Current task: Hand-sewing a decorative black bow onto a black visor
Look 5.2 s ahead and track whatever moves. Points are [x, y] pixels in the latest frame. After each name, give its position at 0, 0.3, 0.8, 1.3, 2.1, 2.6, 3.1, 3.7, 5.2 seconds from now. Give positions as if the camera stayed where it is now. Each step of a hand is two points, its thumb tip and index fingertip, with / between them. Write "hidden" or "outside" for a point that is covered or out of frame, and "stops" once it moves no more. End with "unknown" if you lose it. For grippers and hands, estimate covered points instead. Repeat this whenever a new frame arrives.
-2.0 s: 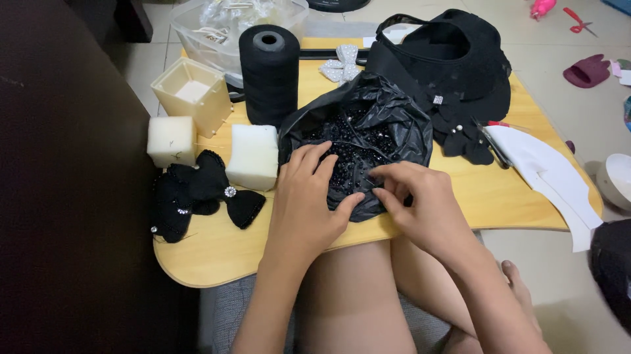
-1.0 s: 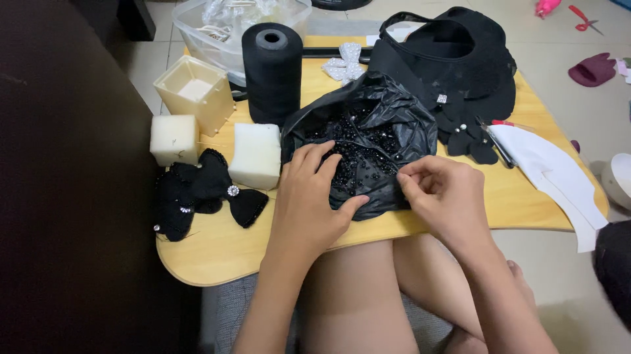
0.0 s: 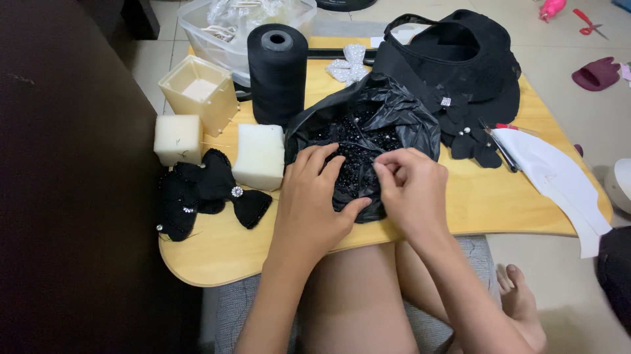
threaded sewing needle: [372, 162] [364, 170] [383, 167] [380, 164] [382, 168] [380, 167] [382, 157] [391, 157] [355, 150]
left hand: [365, 203]/[343, 160] [364, 204]/[343, 162] [368, 206]/[344, 162] [367, 205]/[343, 162] [367, 205]/[344, 162] [367, 204]/[343, 162] [369, 206]/[346, 163] [365, 193]/[351, 173] [349, 149]/[361, 157]
right hand: [380, 171]/[377, 167] [377, 182]/[374, 177] [394, 174]/[390, 166] [394, 175]/[389, 168] [395, 176]/[389, 169] [392, 175]/[387, 169] [394, 170]/[394, 163] [391, 165]/[389, 148] [355, 160]/[356, 151]

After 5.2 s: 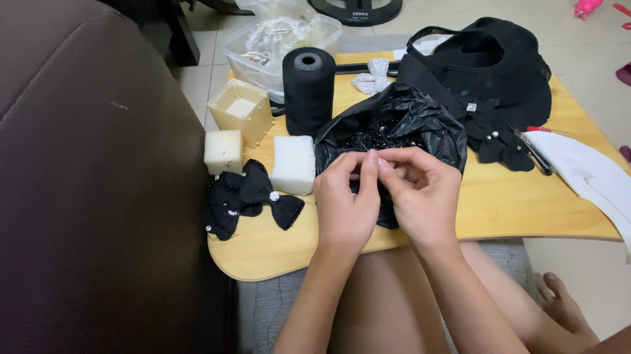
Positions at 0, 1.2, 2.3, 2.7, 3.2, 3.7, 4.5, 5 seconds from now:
black fabric bow with rhinestone center: [273, 197] [273, 197] [273, 197] [273, 197] [273, 197] [273, 197] [273, 197] [279, 233]
threaded sewing needle: [377, 155] [346, 145] [450, 128] [400, 150] [387, 146] [413, 156] [516, 138] [416, 156]
left hand: [371, 155]/[382, 162] [353, 150]/[369, 152] [374, 165]/[380, 164] [389, 193]/[393, 162] [396, 174]/[399, 154] [390, 175]/[404, 191] [366, 176]/[358, 190] [372, 177]/[371, 188]
right hand: [377, 165]/[378, 157] [377, 149]/[384, 149] [453, 132]/[448, 138] [408, 148]/[402, 156] [397, 143]/[388, 137] [432, 128]/[418, 139] [528, 128]/[524, 134] [419, 164]/[417, 161]

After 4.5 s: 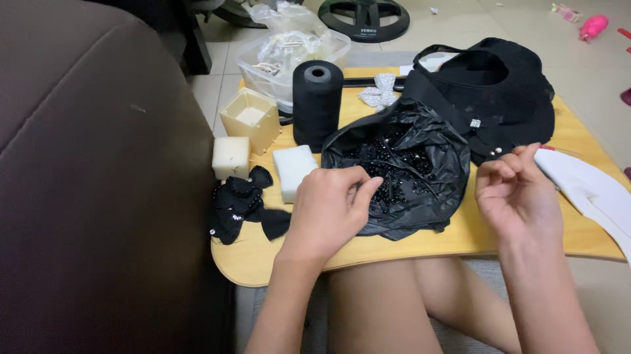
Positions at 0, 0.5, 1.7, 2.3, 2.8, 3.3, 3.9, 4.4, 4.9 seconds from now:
black fabric bow with rhinestone center: [276, 222] [286, 235] [357, 256] [372, 242] [382, 235] [399, 212] [412, 213] [390, 176] [398, 170]
threaded sewing needle: [521, 152] [422, 166] [407, 189] [412, 198] [403, 198] [426, 181] [411, 194] stops
left hand: [373, 183]/[364, 196] [379, 184]/[377, 195] [396, 215]/[395, 222] [399, 211]/[411, 208] [397, 201]/[405, 198] [406, 203]/[408, 183] [387, 167]/[401, 197] [406, 179]/[379, 176] [413, 184]/[409, 179]
right hand: [532, 143]/[528, 148] [425, 174]/[423, 171] [412, 185]/[411, 210] [427, 204]/[421, 207] [417, 203]/[406, 203] [435, 181]/[424, 183] [424, 197]/[412, 198] [430, 200]/[420, 196] [427, 203]/[421, 200]

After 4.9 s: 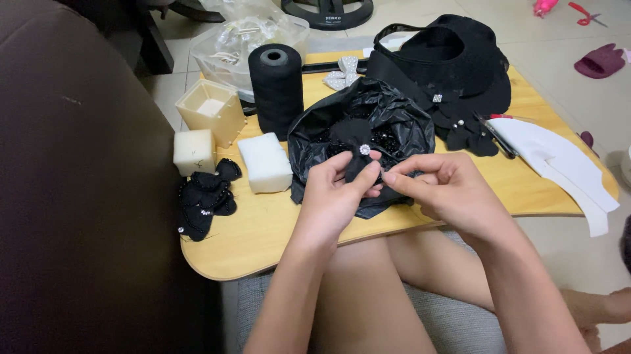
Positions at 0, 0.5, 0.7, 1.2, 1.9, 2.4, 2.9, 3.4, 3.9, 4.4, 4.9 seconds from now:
black fabric bow with rhinestone center: [363, 151] [364, 155] [369, 158] [374, 156] [368, 153] [370, 150] [373, 148] [365, 148] [349, 144] [347, 143] [342, 146]
threaded sewing needle: [382, 172] [379, 176] [383, 176] [390, 179] [390, 175] [389, 177] [392, 177] [384, 173] [375, 165] [372, 166] [368, 173]
left hand: [379, 164]/[376, 160] [374, 175]/[367, 162] [375, 177]/[368, 161] [378, 182]/[375, 169] [380, 181]/[379, 171] [381, 180]/[380, 172] [387, 181]/[383, 171] [383, 184]/[379, 169] [374, 182]/[370, 170] [373, 180]/[368, 170] [369, 180]/[362, 170]
right hand: [394, 181]/[388, 179] [392, 184]/[385, 180] [394, 183]/[388, 184] [397, 177]/[393, 182] [405, 181]/[401, 181] [402, 183]/[401, 178] [403, 182]/[401, 176] [396, 184]/[393, 174] [389, 177]/[385, 169] [386, 176]/[382, 169] [378, 181]/[377, 171]

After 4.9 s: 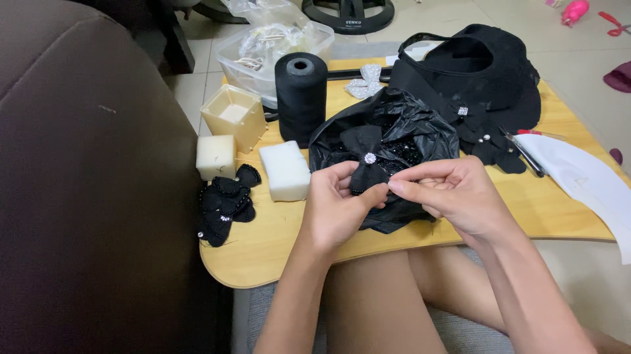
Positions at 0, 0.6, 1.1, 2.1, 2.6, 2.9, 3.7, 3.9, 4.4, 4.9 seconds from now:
black fabric bow with rhinestone center: [369, 158] [362, 158] [310, 145] [314, 148] [305, 155] stops
threaded sewing needle: [387, 182] [386, 179] [427, 159] [380, 153] [387, 159] [392, 163] [395, 161] [402, 155] [402, 153] [383, 163]
left hand: [388, 190]/[381, 179] [380, 187]/[373, 179] [326, 158]/[326, 145] [320, 166]/[304, 155] [394, 165]/[391, 150] [387, 167]/[395, 185] [335, 157]/[342, 168] [329, 155]/[336, 166] [349, 158]/[357, 172] [371, 162]/[372, 176]
right hand: [398, 191]/[397, 181] [397, 183]/[389, 183] [434, 157]/[428, 156] [392, 158]/[384, 160] [392, 171]/[378, 170] [397, 174]/[390, 177] [406, 164]/[399, 164] [415, 152]/[410, 150] [420, 156]/[418, 155] [388, 163]/[381, 165]

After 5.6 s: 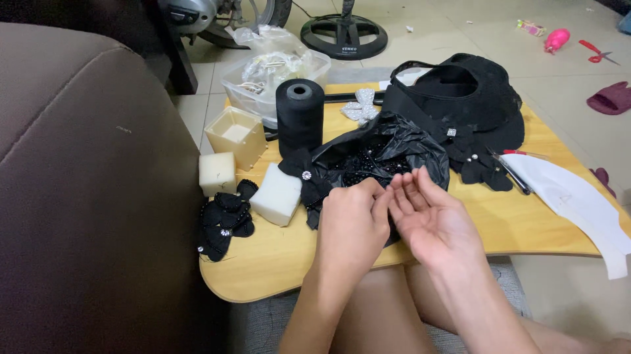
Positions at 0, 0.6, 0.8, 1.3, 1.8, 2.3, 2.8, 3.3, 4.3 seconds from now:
threaded sewing needle: hidden hidden hidden hidden hidden [380, 178] [389, 174] [392, 189] [379, 191]
left hand: [385, 195]/[383, 205] [395, 194]/[393, 187] [390, 194]/[381, 188] [391, 187]/[390, 186] [376, 181]/[383, 187] [370, 181]/[375, 180] [380, 183]/[379, 179] [386, 183]/[387, 181] [371, 178]/[372, 177]
right hand: [424, 168]/[414, 170] [397, 172]/[398, 170] [387, 181]/[386, 177] [396, 187]/[388, 186] [395, 188]/[382, 186] [398, 186]/[387, 175] [393, 187]/[388, 173] [400, 204]/[391, 190] [389, 202]/[378, 183]

